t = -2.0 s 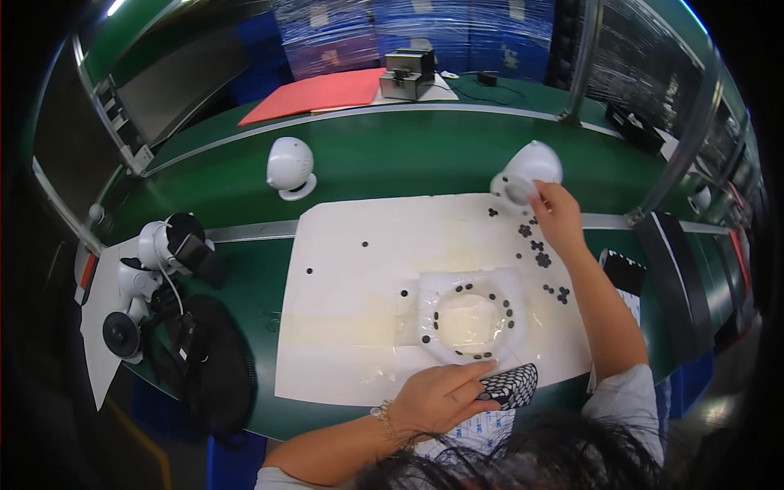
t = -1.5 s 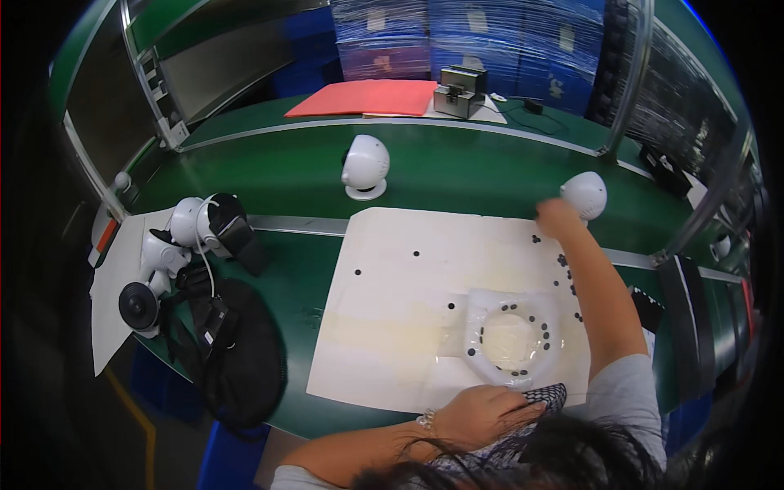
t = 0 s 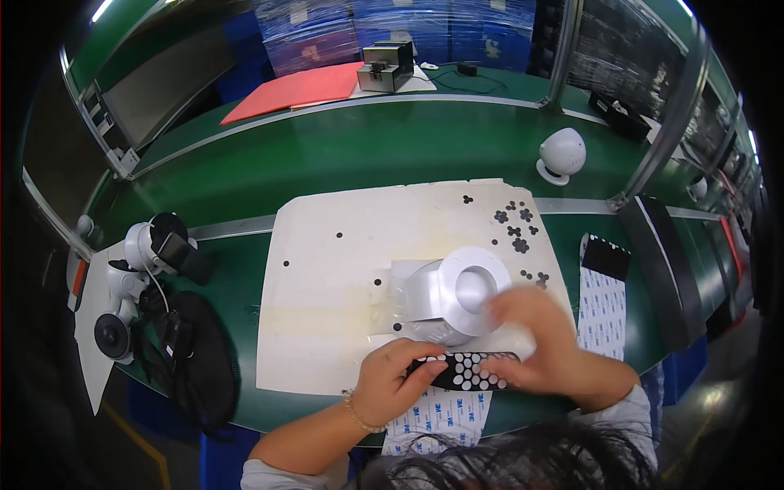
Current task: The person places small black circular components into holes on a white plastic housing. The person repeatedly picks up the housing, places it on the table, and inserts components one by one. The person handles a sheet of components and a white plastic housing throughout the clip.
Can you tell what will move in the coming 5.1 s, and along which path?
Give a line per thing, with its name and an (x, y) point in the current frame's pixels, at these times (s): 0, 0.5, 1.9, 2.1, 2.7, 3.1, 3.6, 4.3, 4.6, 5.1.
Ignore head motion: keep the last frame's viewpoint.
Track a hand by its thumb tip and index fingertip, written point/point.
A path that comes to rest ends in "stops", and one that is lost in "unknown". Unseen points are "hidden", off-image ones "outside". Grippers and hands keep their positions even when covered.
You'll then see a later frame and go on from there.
black sheet of adhesive dots: (466, 371) (466, 374) (449, 376) (447, 377) (464, 383) (485, 371) stops
left hand: (443, 367)/(440, 349) (443, 386)/(454, 366) (440, 386)/(434, 376) (442, 388)/(435, 376) (440, 388)/(443, 374) (451, 374)/(449, 359) (447, 381)/(443, 369) (449, 382)/(446, 370) stops
right hand: (483, 357)/(490, 306) (471, 386)/(462, 357) (474, 386)/(459, 366) (475, 385)/(458, 365) (457, 397)/(445, 366) (518, 286)/(536, 232) (510, 277)/(522, 206) (502, 279)/(512, 228) (476, 288)/(477, 233) (473, 290)/(484, 229)

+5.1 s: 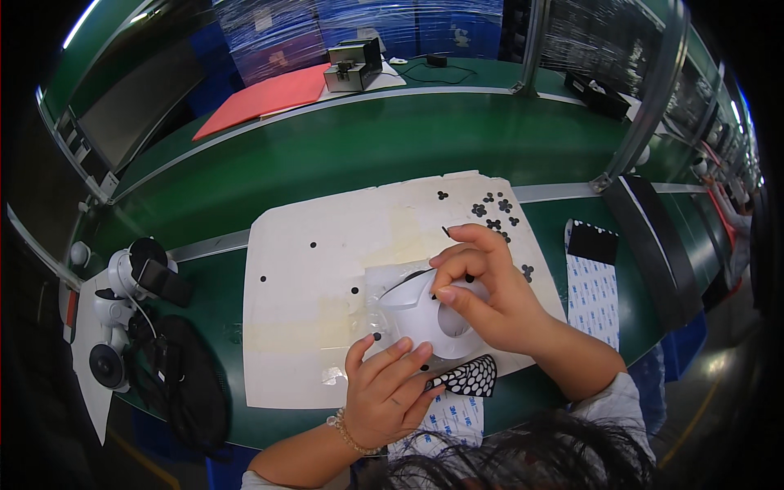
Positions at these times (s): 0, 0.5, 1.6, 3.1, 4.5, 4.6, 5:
black sheet of adhesive dots: (466, 377) (467, 378) (451, 380) (439, 388) (471, 372) stops
left hand: (434, 387)/(430, 374) (436, 390)/(430, 373) (451, 402)/(424, 378) (431, 397)/(425, 382) (430, 386)/(426, 377) stops
right hand: (444, 297)/(449, 232) (457, 311)/(444, 283) (463, 357)/(459, 348) (469, 394)/(465, 380) (490, 341)/(486, 327) (491, 347)/(484, 329) (478, 329)/(465, 315)

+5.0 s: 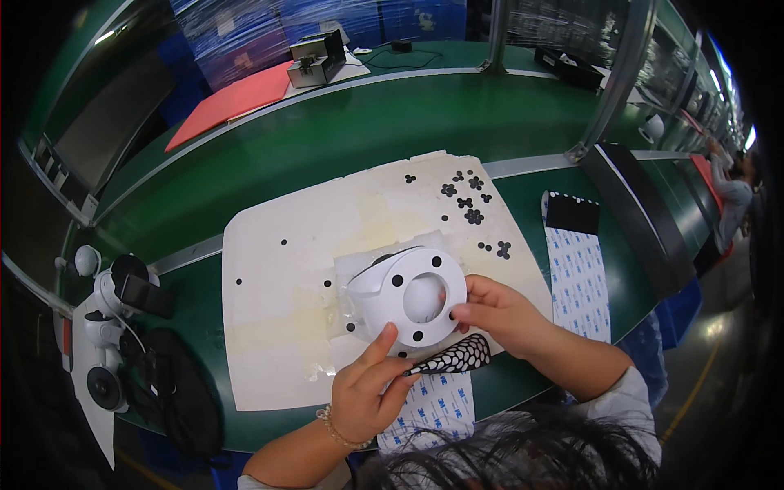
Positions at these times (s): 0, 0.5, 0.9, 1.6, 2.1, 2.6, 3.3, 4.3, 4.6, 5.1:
white plastic housing: (408, 296) (456, 118) (462, 120) (631, 100) stops
black sheet of adhesive dots: (453, 358) (452, 356) (417, 343) (386, 347) (368, 349) (378, 349) (376, 346) (378, 346) (380, 346) (386, 346)
left hand: (411, 375)/(404, 366) (419, 371)/(416, 349) (412, 354)/(409, 337) (369, 352)/(366, 336) (365, 358)/(362, 342) (375, 358)/(373, 342) (379, 357)/(380, 340) (383, 356)/(384, 340) (385, 357)/(385, 339) (390, 357)/(390, 341)
right hand: (453, 313)/(440, 299) (454, 158)/(445, 148) (447, 150)/(441, 139) (530, 423)/(489, 418) (522, 411)/(480, 403) (533, 418)/(488, 411) (484, 434)/(431, 437) (453, 423)/(409, 416) (450, 421)/(406, 415) (458, 415)/(401, 414)

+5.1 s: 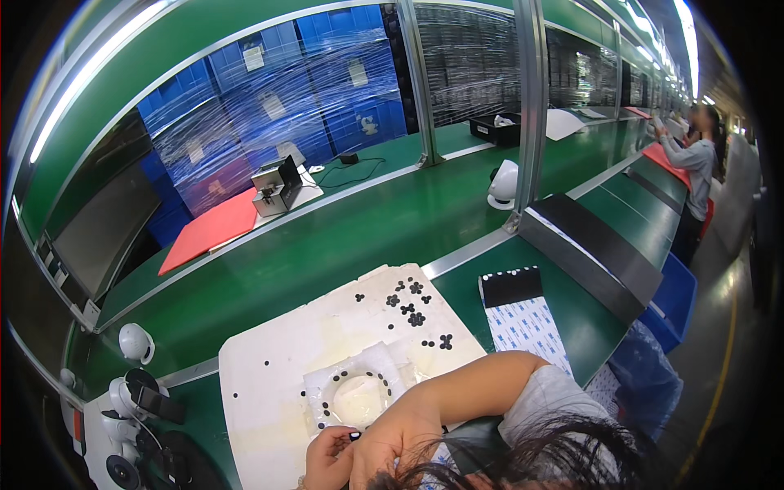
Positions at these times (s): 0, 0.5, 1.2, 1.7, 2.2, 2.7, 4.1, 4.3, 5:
black sheet of adhesive dots: (355, 436) (358, 435) (358, 435) (364, 435) (374, 435) (380, 435) hidden (415, 427) (403, 429)
right hand: (393, 479)/(350, 480) (379, 473)/(361, 484) (372, 482)/(341, 479) outside outside outside (401, 468)/(364, 468) (513, 453)/(485, 456) (518, 488)/(474, 469)

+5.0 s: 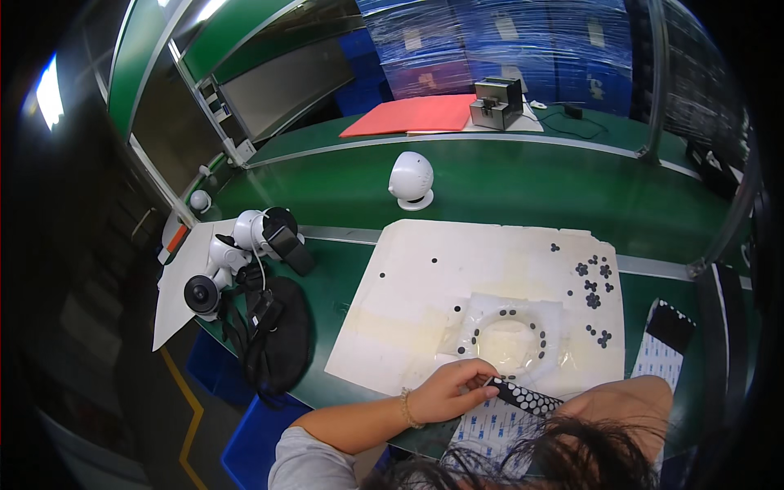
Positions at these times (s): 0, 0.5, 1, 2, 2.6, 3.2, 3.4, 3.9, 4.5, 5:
white plastic housing: (412, 180) (412, 180) (412, 180) (412, 180) (412, 180) (412, 180) (525, 181) (531, 219) (516, 338) (516, 338)
black sheet of adhesive dots: (524, 397) (524, 398) (522, 397) (523, 400) (523, 400) (526, 399) (520, 399) (526, 406) (510, 408) (503, 404)
left hand: (491, 393)/(496, 378) (491, 395)/(494, 379) (492, 394)/(495, 378) (488, 397)/(492, 381) (489, 396)/(494, 379) (494, 397)/(497, 379) (497, 402)/(505, 378) (496, 420)/(507, 391) (488, 420)/(492, 391) (479, 413)/(484, 397)
right hand: outside/(594, 478) outside/(577, 478) outside/(561, 485) outside/(575, 473) outside/(579, 478) (512, 258)/(513, 253) (510, 233)/(519, 214) (555, 206)/(558, 200) (530, 382)/(544, 344) (503, 417)/(501, 397)

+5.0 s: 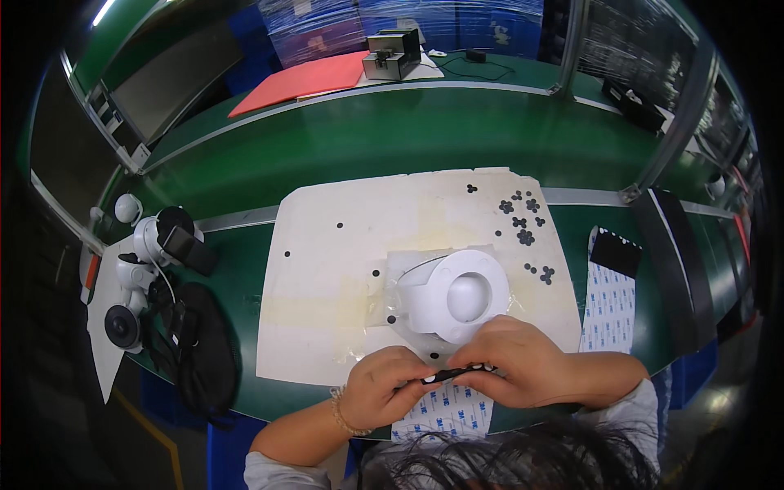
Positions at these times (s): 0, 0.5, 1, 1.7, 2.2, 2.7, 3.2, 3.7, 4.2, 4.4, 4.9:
black sheet of adhesive dots: (458, 371) (441, 372) (439, 374) (439, 364) (438, 366) (432, 365) (475, 358) (465, 362) stops
left hand: (433, 386)/(434, 368) (425, 379)/(429, 369) (429, 381)/(432, 367) (424, 376)/(417, 366) (424, 377)/(418, 367) (424, 374)/(420, 364) (433, 374)/(432, 367) stops
right hand: (462, 386)/(453, 365) (471, 379)/(459, 375) (462, 387)/(443, 375) (467, 379)/(454, 361) (466, 385)/(457, 366) (467, 406)/(454, 402) (504, 268)/(520, 190) (500, 273)/(511, 198) (500, 276)/(506, 219) (500, 278)/(495, 240) (459, 283)/(448, 230)

